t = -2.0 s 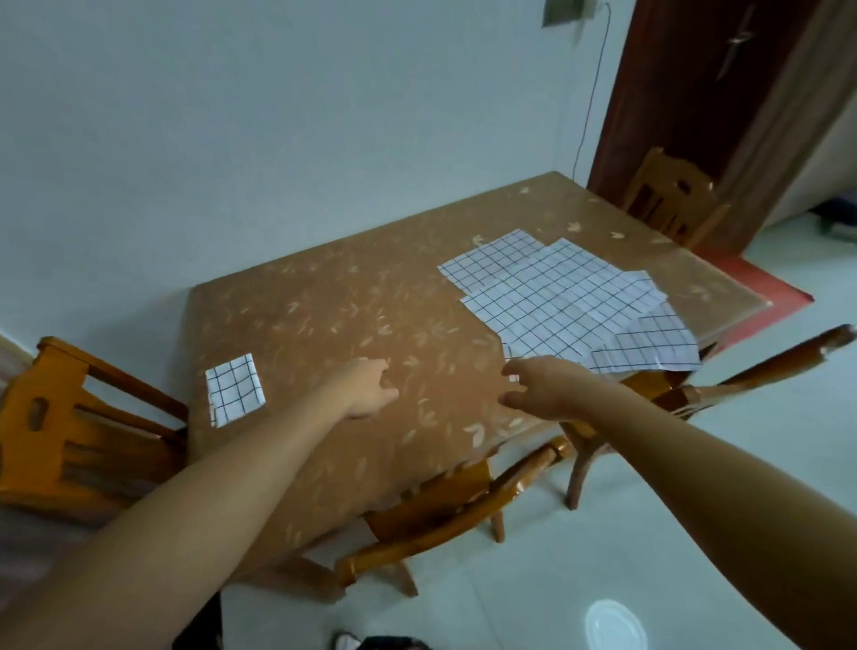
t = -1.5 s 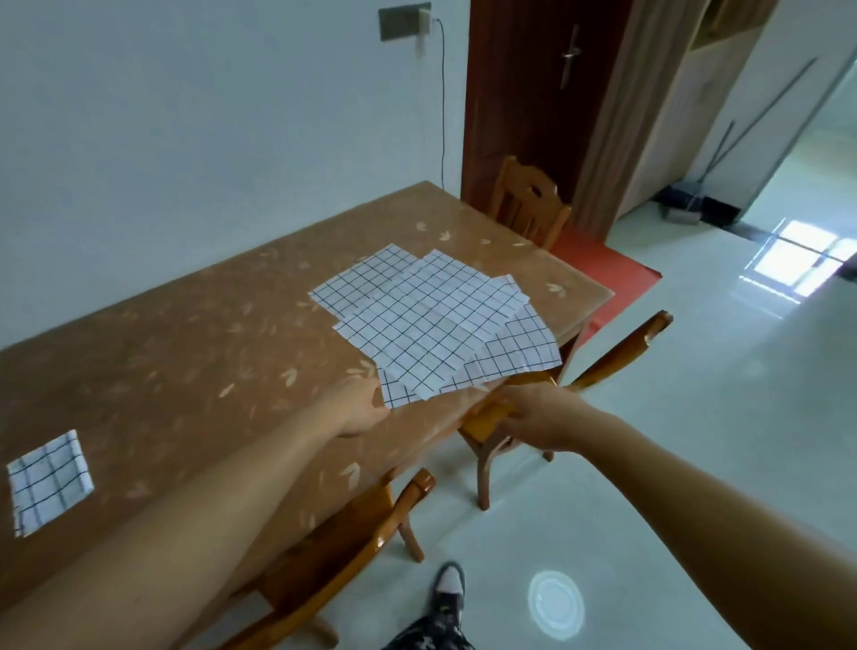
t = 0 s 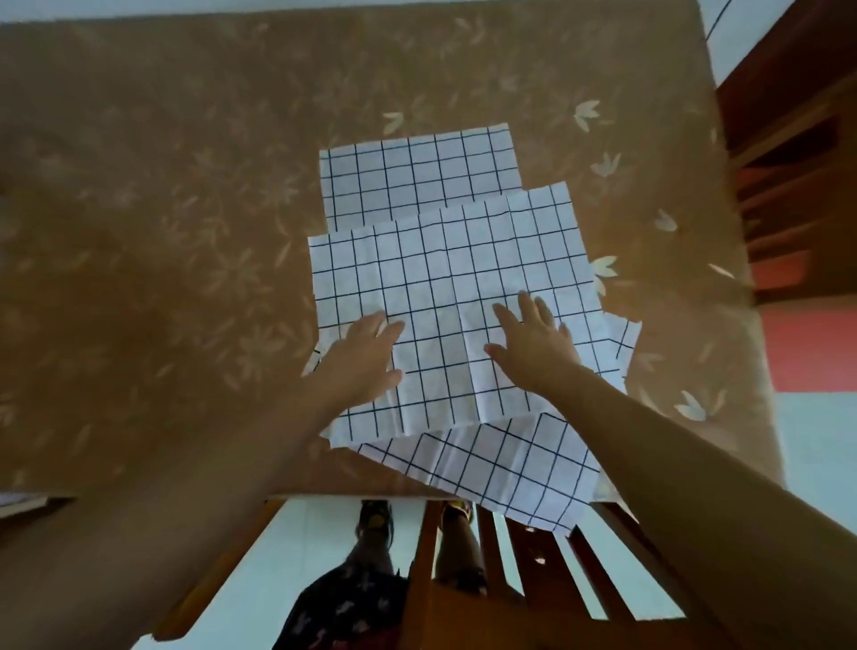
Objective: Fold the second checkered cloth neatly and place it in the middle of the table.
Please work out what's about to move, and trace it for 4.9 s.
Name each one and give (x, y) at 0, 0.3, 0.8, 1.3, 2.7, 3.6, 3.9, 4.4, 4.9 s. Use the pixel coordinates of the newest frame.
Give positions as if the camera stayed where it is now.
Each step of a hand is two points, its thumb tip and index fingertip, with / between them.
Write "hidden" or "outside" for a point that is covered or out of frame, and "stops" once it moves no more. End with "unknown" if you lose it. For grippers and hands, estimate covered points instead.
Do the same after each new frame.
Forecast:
white checkered cloth: (453, 315) (453, 315) (458, 311) (452, 332) (408, 364) (311, 311) (247, 274) (10, 238) (34, 345)
left hand: (400, 369)/(399, 317) (425, 363)/(414, 308) (424, 374)/(410, 311) (423, 380)/(413, 329) (351, 406)/(357, 397) (121, 256)/(149, 258) outside/(13, 194) outside outside
right hand: (487, 344)/(500, 302) (475, 336)/(498, 283) (481, 340)/(496, 291) (493, 338)/(495, 337) (449, 361)/(443, 345) (387, 296)/(407, 281) (380, 280)/(387, 277) outside outside

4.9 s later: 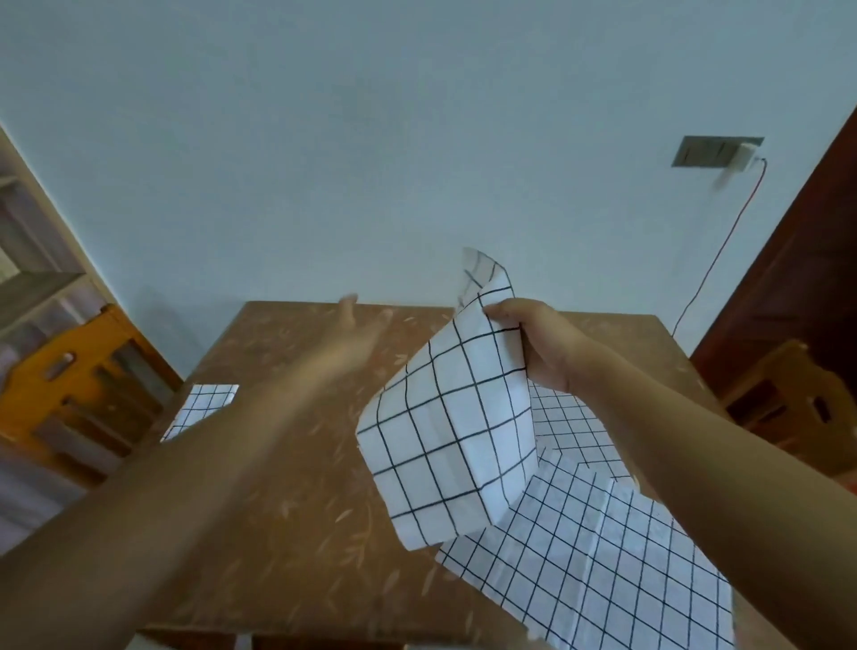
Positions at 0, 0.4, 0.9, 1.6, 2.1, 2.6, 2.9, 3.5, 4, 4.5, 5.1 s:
white checkered cloth: (455, 415) (455, 394) (471, 376) (477, 381) (493, 372) (510, 369) (501, 386) (515, 343) (517, 334) (510, 342) (517, 374)
left hand: (391, 310)/(357, 296) (401, 317)/(398, 307) (422, 341)/(421, 321) (420, 326)/(421, 328) (429, 311)/(431, 321) (454, 293)/(461, 301) (492, 311)/(500, 320) (474, 303)/(466, 313) (472, 290)/(468, 289) (478, 321)/(475, 308) (453, 327)/(479, 330)
right hand: (487, 314)/(466, 324) (500, 310)/(492, 315) (531, 326)/(535, 318) (542, 341)/(539, 344) (573, 331)/(594, 348) (583, 331)/(592, 338) (524, 376)/(525, 372) (551, 309)/(539, 322) (572, 297)/(553, 317) (563, 338)/(557, 342) (588, 344)/(587, 350)

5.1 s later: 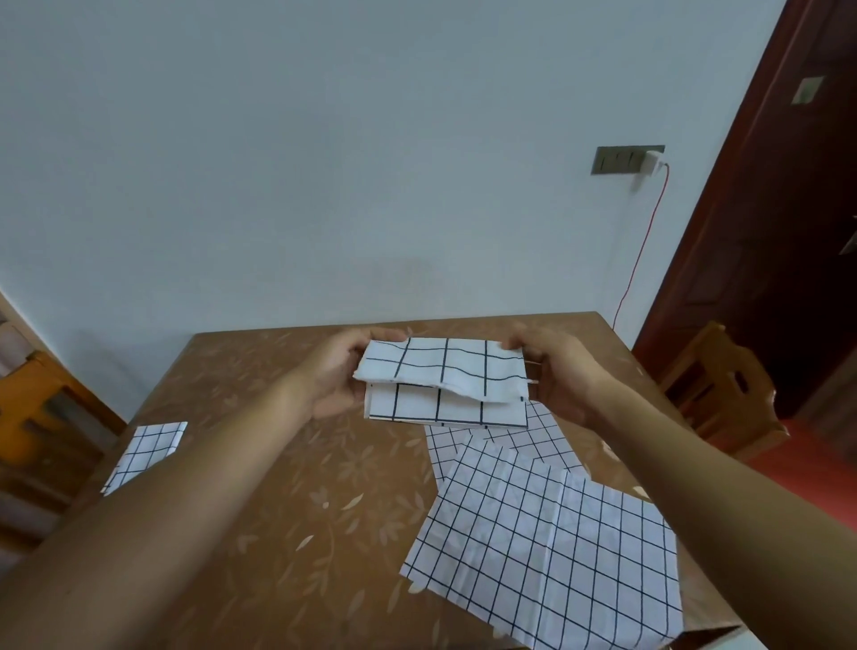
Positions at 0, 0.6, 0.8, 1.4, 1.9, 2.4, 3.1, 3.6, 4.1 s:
white checkered cloth: (446, 379) (434, 397) (437, 395) (424, 364) (417, 370) (432, 423) (451, 448) (332, 496) (282, 487)
left hand: (383, 341)/(407, 342) (428, 358)/(432, 331) (408, 328)/(399, 308) (391, 313)/(394, 331) (385, 311)/(395, 327) (437, 337)/(428, 338) (397, 383)/(388, 402) (234, 480)/(228, 468) (235, 513)/(240, 478)
right hand: (508, 345)/(506, 351) (452, 387)/(453, 391) (449, 358)/(442, 375) (440, 330)/(428, 335) (451, 319)/(430, 341) (440, 354)/(458, 389) (504, 443)/(507, 452) (414, 465)/(410, 454) (354, 495)/(337, 473)

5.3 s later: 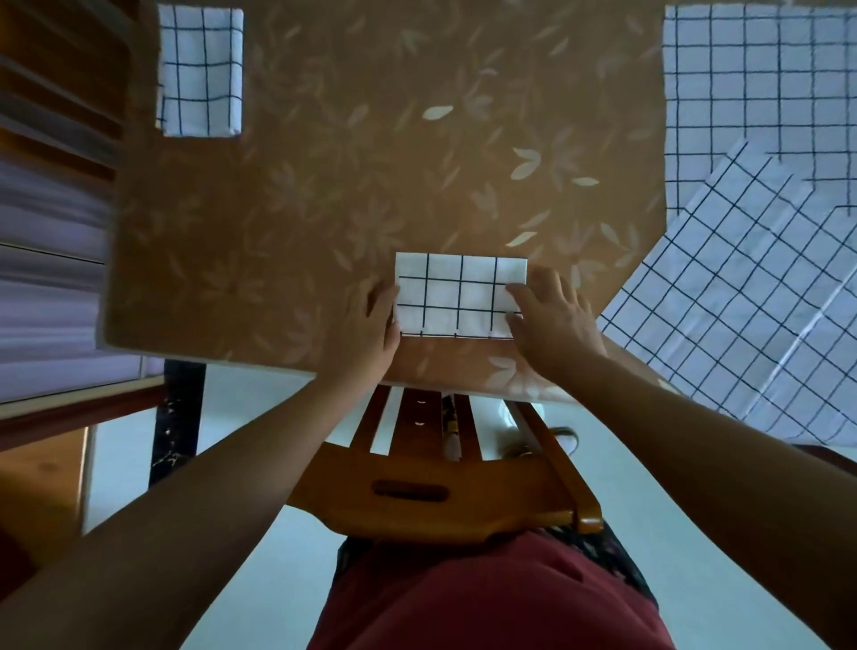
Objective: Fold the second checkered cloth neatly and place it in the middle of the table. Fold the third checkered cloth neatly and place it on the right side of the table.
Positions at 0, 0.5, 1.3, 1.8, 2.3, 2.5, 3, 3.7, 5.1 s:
white checkered cloth: (763, 302) (763, 302) (763, 302) (763, 302) (763, 302) (763, 302) (763, 302) (763, 302) (727, 313)
left hand: (393, 323)/(393, 288) (440, 310)/(427, 264) (443, 309)/(431, 258) (446, 306)/(432, 255) (448, 304)/(433, 254) (458, 316)/(440, 259) (448, 328)/(437, 264) (655, 338)/(661, 257) (772, 402)/(762, 319)
right hand: (513, 320)/(515, 292) (462, 316)/(470, 266) (476, 320)/(489, 259) (475, 323)/(489, 259) (477, 323)/(488, 258) (479, 321)/(492, 256) (493, 327)/(486, 267) (782, 376)/(812, 332) (823, 341)/(828, 273)

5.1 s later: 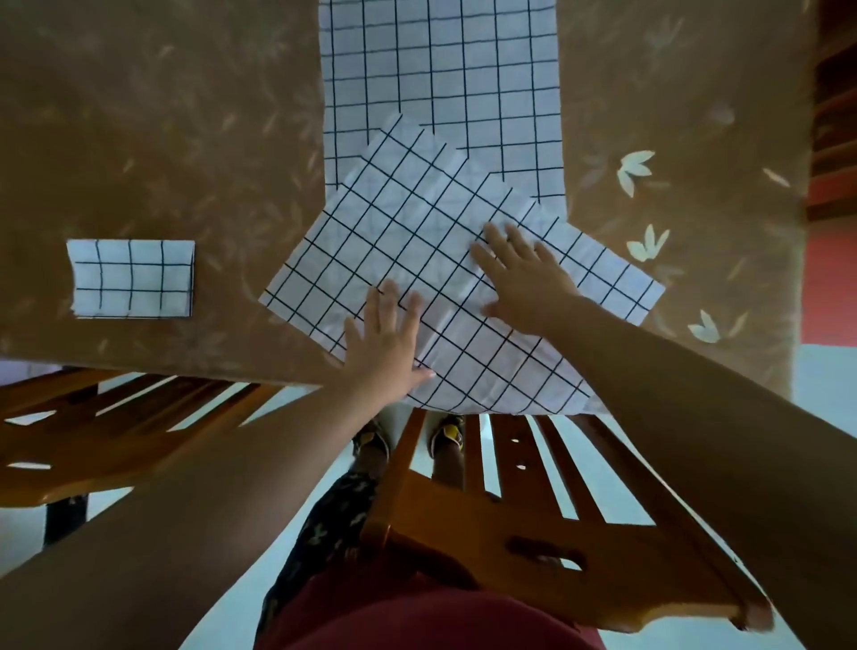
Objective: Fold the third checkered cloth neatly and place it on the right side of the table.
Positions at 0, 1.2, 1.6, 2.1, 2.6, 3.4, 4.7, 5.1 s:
white checkered cloth: (455, 288) (447, 287) (437, 243) (344, 172) (285, 108) (330, 31) outside outside
left hand: (437, 371)/(414, 288) (343, 288)/(351, 285) (273, 186)/(293, 191) outside outside unknown
right hand: (482, 307)/(476, 239) (523, 256)/(508, 237) (493, 244)/(497, 245) (364, 241)/(398, 236) (241, 84)/(235, 141) unknown

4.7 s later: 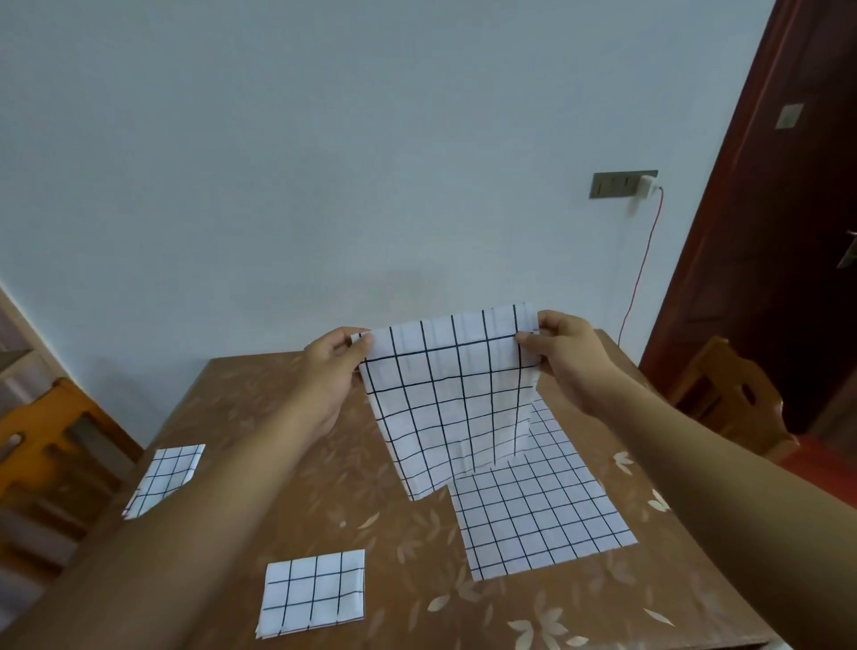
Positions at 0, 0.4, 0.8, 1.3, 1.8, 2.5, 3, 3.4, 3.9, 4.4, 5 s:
white checkered cloth: (449, 391) (435, 395) (493, 406) (464, 404) (486, 414) (541, 420) (675, 446) (793, 480) (786, 487) (773, 510) (766, 478)
left hand: (371, 336)/(379, 337) (378, 310)/(385, 307) (428, 407)/(419, 402) (406, 365)/(416, 363) (427, 367)/(432, 357) (488, 368)/(490, 378) (705, 393)/(705, 397) (729, 450)/(725, 418) (738, 397)/(749, 392) (723, 405)/(720, 393) (731, 378)/(700, 395)
right hand: (518, 339)/(514, 336) (512, 377)/(512, 377) (533, 324)/(512, 325) (525, 392)/(519, 384) (548, 376)/(545, 364) (620, 390)/(629, 400) (713, 448)/(695, 422) (812, 418)/(789, 417) (835, 425)/outside (846, 426)/outside (841, 400)/(841, 402)

